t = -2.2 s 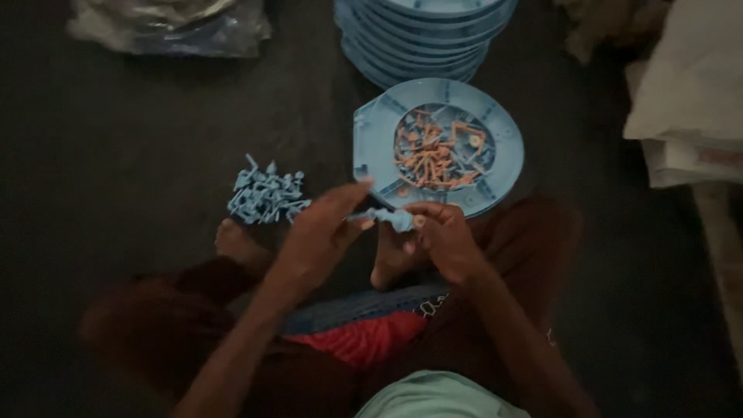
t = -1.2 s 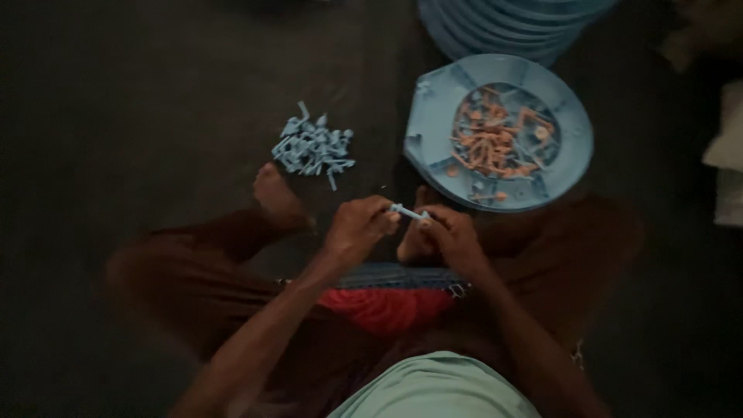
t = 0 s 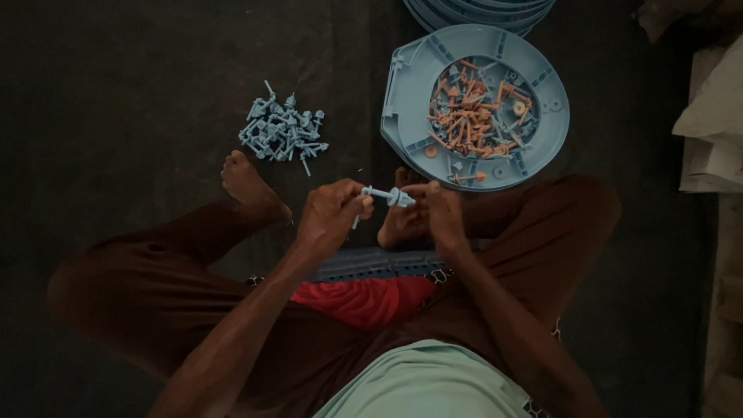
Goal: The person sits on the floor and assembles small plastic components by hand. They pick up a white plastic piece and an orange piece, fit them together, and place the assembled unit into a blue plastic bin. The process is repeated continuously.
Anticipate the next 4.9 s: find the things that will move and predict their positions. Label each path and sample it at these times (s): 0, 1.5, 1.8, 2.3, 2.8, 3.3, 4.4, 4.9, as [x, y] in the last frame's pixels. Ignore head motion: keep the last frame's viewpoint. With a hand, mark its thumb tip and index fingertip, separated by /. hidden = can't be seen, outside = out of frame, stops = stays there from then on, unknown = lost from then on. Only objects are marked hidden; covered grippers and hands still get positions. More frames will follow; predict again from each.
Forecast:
light blue L-shaped plastic bolt: hidden hidden hidden hidden [398, 140] [386, 107] [383, 113] [378, 110]
left hand: [368, 194]/[369, 198] [305, 10]/[300, 19] [311, 13]/[304, 23] [381, 115]/[383, 78] [375, 133]/[375, 128] [370, 103]/[361, 104] [368, 105]/[359, 105] [362, 105]/[361, 105]
right hand: [433, 179]/[403, 192] [512, 140]/[516, 129] [500, 134]/[503, 127] [478, 129]/[473, 131] [477, 127]/[478, 122] [517, 129]/[527, 117] [532, 122]/[538, 116] [534, 111]/[531, 118]

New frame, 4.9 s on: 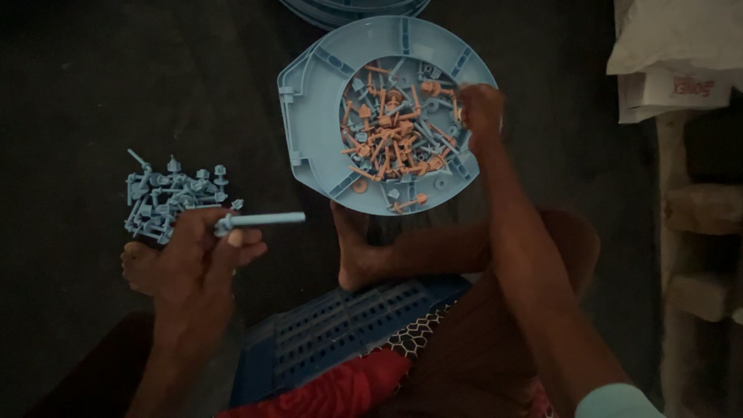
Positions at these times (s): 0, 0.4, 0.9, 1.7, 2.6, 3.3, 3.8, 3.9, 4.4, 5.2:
light blue L-shaped plastic bolt: [260, 219] [252, 212] [256, 216] [200, 245] [191, 242] [217, 212] [226, 217] [232, 218] [315, 267] [309, 359]
light blue plastic washer: hidden hidden hidden hidden hidden hidden hidden hidden [382, 190] [318, 333]
left hand: [234, 229]/[235, 217] [227, 228]/[232, 218] [232, 227]/[243, 219] [164, 262]/[177, 253] [173, 258]/[163, 254] [196, 233]/[194, 227] [214, 235]/[207, 227] [223, 233]/[214, 225] [304, 296]/[299, 280] [302, 386]/[294, 375]
right hand: [462, 92]/[461, 99] [436, 102]/[440, 94] [447, 106]/[449, 105] [467, 130]/[465, 134] [481, 137]/[478, 138] [444, 92]/[454, 88] [439, 92]/[444, 89] [442, 89]/[447, 88] [398, 185]/[403, 194] [331, 347]/[329, 331]

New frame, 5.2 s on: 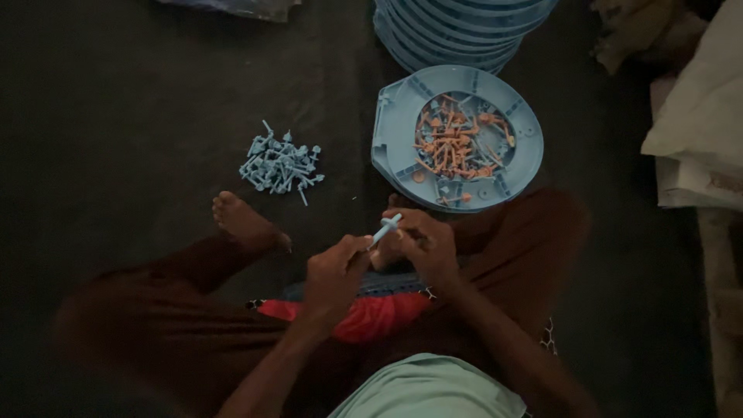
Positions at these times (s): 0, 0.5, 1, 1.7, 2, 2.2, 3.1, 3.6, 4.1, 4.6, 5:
light blue L-shaped plastic bolt: [382, 232] [390, 243] [373, 230] [371, 222] [380, 223] [384, 228] [377, 228] [378, 228] [376, 231] stops
light blue plastic washer: [390, 223] [376, 245] [354, 239] hidden hidden hidden hidden hidden hidden hidden hidden
light blue plastic nut: hidden hidden [424, 228] [409, 213] [404, 213] [400, 216] [395, 219] [396, 221] [393, 224] [392, 227] [389, 228]
left hand: [370, 252]/[369, 240] [374, 257]/[370, 216] [366, 238]/[365, 238] [360, 234]/[358, 228] [366, 236]/[363, 229] [372, 239]/[368, 232] [366, 237]/[364, 236] stops
right hand: [396, 235]/[397, 224] [390, 251]/[383, 237] [418, 206]/[411, 210] [410, 216]/[407, 201] [403, 222]/[406, 203] [402, 225]/[397, 205] [427, 209]/[401, 219] [400, 228]/[401, 195] [457, 237]/[417, 190] [470, 221]/[428, 170] [462, 240]/[427, 179]

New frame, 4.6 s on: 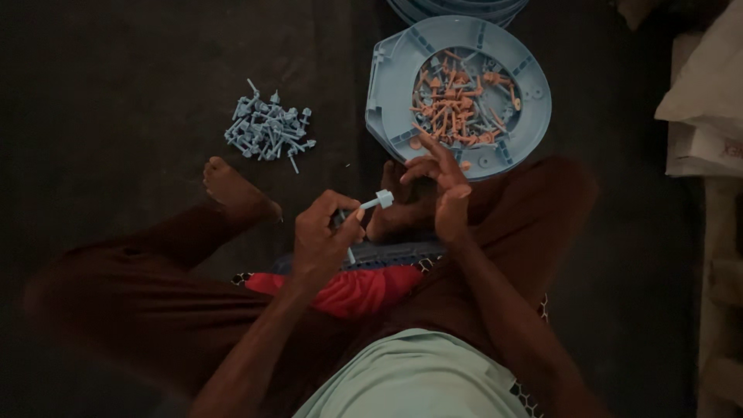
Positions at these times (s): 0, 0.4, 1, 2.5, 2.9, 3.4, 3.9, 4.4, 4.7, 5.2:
light blue plastic nut: [384, 199] [381, 200] [384, 204] [378, 212] [375, 211] [392, 200] hidden hidden hidden hidden
left hand: [359, 213]/[356, 210] [357, 214]/[356, 211] [361, 216]/[358, 214] [360, 223]/[356, 220] [361, 223]/[358, 219] [299, 179]/[282, 149] [222, 55]/[207, 32] [252, 25]/outside [252, 48]/[241, 19] [258, 66]/[249, 39]
right hand: [468, 193]/[424, 137] [458, 213]/[423, 147] [443, 229]/[412, 162] [385, 195]/[373, 209] [376, 205]/[367, 202] [384, 200]/[382, 195] [369, 158]/[374, 145] [507, 92]/[508, 89] [497, 73]/[497, 73] [486, 71]/[492, 69]

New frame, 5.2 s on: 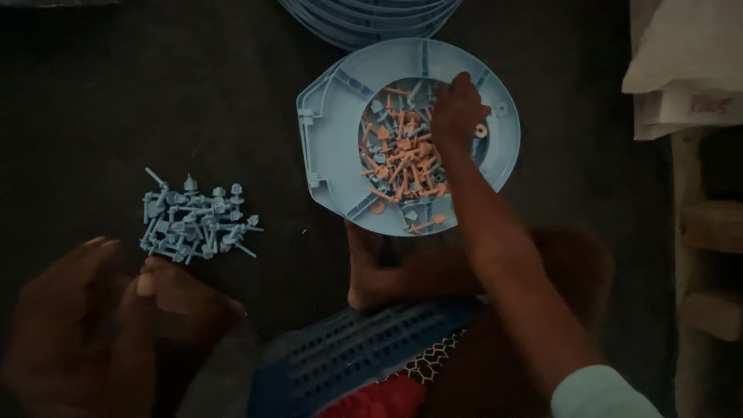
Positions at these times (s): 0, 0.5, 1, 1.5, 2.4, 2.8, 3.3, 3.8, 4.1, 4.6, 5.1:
left hand: [144, 280]/[112, 259] [154, 280]/[120, 259] [170, 281]/[132, 255] [182, 268]/[157, 235] [181, 258]/[148, 231] [184, 263]/[150, 231] [195, 271]/[164, 231] [197, 261]/[168, 227] [195, 266]/[167, 228] [200, 262]/[173, 226] [220, 283]/[194, 247]
right hand: [445, 89]/[453, 87] [469, 89]/[468, 86] [441, 83]/[444, 80] [511, 113]/[509, 121] [483, 150]/[484, 148] [466, 150]/[466, 150] [468, 151]/[471, 147] [486, 135]/[487, 130] [445, 149]/[452, 152] [451, 157]/[455, 160] [456, 162]/[461, 170]

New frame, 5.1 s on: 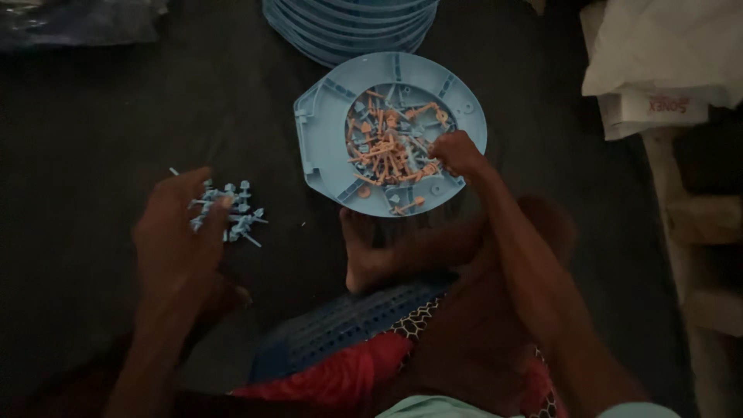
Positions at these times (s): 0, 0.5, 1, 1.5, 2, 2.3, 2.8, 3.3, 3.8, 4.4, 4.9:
light blue L-shaped plastic bolt: hidden hidden hidden [333, 233] [255, 304] [262, 304] [317, 319] [326, 311] [319, 304] [277, 300] [282, 310]
light blue plastic washer: hidden hidden hidden hidden [353, 282] [351, 288] [351, 271] [334, 275] [304, 322] [274, 318] hidden
light blue plastic nut: hidden hidden hidden hidden [360, 292] [352, 302] [352, 291] [351, 294] [353, 282] [356, 267] [345, 277]
left hand: [225, 200]/[206, 171] [211, 210]/[192, 183] [218, 206]/[196, 179] [314, 262]/[296, 228] [243, 324]/[255, 316] [250, 323]/[258, 312] [311, 339]/[299, 326] [322, 336]/[312, 331] [319, 323]/[281, 285] [259, 310]/[274, 303] [274, 324]/[269, 320]
right hand: [435, 148]/[440, 155] [406, 157]/[410, 161] [410, 149]/[416, 162] [358, 235]/[361, 227] [367, 273]/[347, 259] [353, 297]/[336, 267] [348, 269]/[345, 269] [345, 277]/[329, 273] [331, 316]/[311, 305] [361, 264]/[339, 250] [349, 281]/[339, 264]

